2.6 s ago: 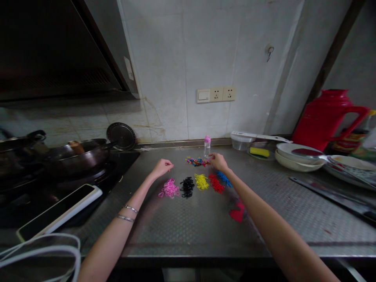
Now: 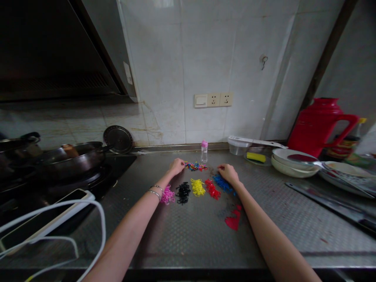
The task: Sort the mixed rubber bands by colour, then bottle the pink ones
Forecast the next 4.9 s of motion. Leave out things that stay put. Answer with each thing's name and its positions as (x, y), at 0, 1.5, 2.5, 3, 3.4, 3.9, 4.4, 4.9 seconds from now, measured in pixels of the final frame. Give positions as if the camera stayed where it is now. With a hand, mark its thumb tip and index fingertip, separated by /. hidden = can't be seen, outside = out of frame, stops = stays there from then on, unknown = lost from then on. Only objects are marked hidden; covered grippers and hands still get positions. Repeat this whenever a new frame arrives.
left hand: (185, 166)/(185, 166) (171, 172)/(171, 174) (171, 168)/(173, 170) stops
right hand: (220, 170)/(218, 169) (214, 170)/(212, 168) (207, 170)/(206, 169) (207, 168)/(207, 169) (209, 166)/(208, 167) (210, 167)/(208, 167) (208, 167)/(208, 168) (212, 170)/(211, 171)

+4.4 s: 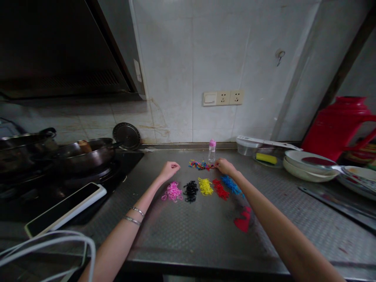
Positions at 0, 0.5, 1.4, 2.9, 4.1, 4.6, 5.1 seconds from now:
left hand: (180, 167)/(181, 169) (180, 168)/(181, 169) (184, 171)/(185, 173) (201, 167)/(201, 168) (182, 165)/(182, 166) (179, 168)/(179, 168) (179, 167)/(180, 168)
right hand: (215, 166)/(216, 167) (220, 169)/(219, 170) (230, 173)/(227, 173) (230, 173)/(227, 173) (230, 173)/(227, 173) (231, 172)/(228, 171) (221, 168)/(218, 166)

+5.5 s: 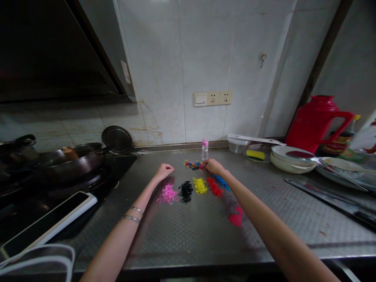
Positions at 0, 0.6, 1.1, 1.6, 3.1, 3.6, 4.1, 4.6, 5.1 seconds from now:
brown rubber band: (204, 164) (204, 163) (210, 170) hidden hidden hidden hidden hidden hidden
left hand: (174, 170)/(175, 171) (174, 171)/(175, 172) (174, 171)/(176, 173) (183, 171)/(184, 171) (202, 172)/(203, 173) (193, 173)/(195, 170) (168, 171)/(170, 167) (171, 171)/(173, 168) (171, 171)/(174, 168)
right hand: (206, 167)/(203, 165) (208, 166)/(204, 162) (213, 174)/(205, 169) (227, 170)/(222, 167) (227, 170)/(223, 168) (227, 170)/(223, 169) (227, 170)/(223, 170) (208, 168)/(205, 167) (203, 168)/(201, 168)

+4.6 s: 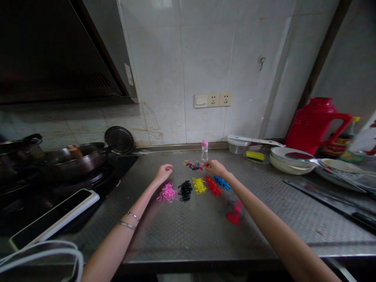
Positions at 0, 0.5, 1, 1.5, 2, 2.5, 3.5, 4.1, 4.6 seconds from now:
black rubber band: hidden hidden hidden hidden hidden (191, 168) (186, 172) (179, 178) hidden
left hand: (171, 170)/(174, 167) (172, 170)/(174, 168) (172, 171)/(175, 168) (173, 172)/(176, 170) (179, 173)/(181, 172) (192, 170)/(191, 170) (184, 173)/(184, 174) (179, 177)/(178, 180) (176, 174)/(175, 177)
right hand: (208, 168)/(205, 167) (202, 168)/(201, 168) (209, 172)/(204, 168) (216, 171)/(211, 167) (227, 171)/(224, 169) (227, 171)/(224, 170) (227, 171)/(224, 170) (220, 165)/(218, 164) (205, 165)/(205, 164)

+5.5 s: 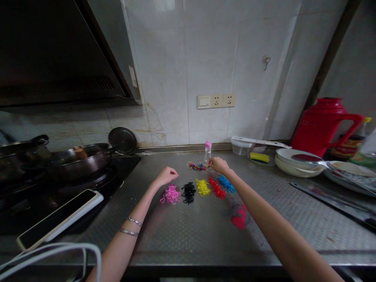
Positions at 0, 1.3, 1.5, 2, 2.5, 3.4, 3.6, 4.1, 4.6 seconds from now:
pink rubber band: (208, 164) (171, 187) hidden hidden hidden hidden hidden hidden hidden
black rubber band: hidden hidden hidden hidden (189, 166) (197, 177) (198, 183) hidden hidden
left hand: (178, 176)/(178, 178) (171, 172)/(172, 175) (172, 173)/(172, 176) (177, 170)/(179, 170) (189, 166)/(188, 166) (197, 177)/(198, 179) (200, 181)/(200, 181) (187, 171)/(189, 171) (184, 169)/(187, 169)
right hand: (210, 165)/(209, 165) (175, 188)/(171, 189) (184, 182)/(179, 182) (223, 170)/(219, 169) (225, 172)/(222, 171) (225, 174)/(221, 173) (224, 175)/(221, 174) (216, 170)/(214, 169) (208, 169)/(208, 168)

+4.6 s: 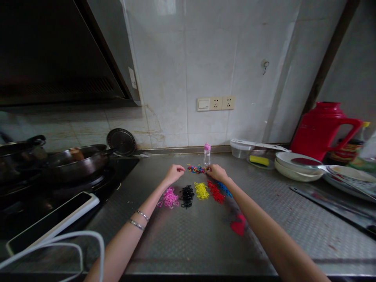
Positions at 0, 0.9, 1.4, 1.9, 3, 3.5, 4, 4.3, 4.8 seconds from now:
brown rubber band: (205, 171) (205, 172) (209, 175) (213, 173) hidden hidden hidden hidden hidden
yellow rubber band: hidden hidden hidden (190, 170) (193, 176) (198, 185) hidden hidden hidden
left hand: (183, 172)/(186, 171) (182, 174)/(185, 172) (184, 176)/(186, 175) (190, 172)/(189, 171) (192, 176)/(192, 177) (197, 183)/(198, 183) (182, 172)/(183, 172) (180, 172)/(181, 172) (179, 173)/(180, 173)
right hand: (207, 172)/(207, 171) (207, 175)/(206, 175) (211, 177)/(208, 174) (216, 175)/(213, 174) (218, 177)/(216, 176) (218, 177)/(216, 177) (215, 173)/(213, 172) (211, 170)/(207, 169) (208, 170)/(205, 170)

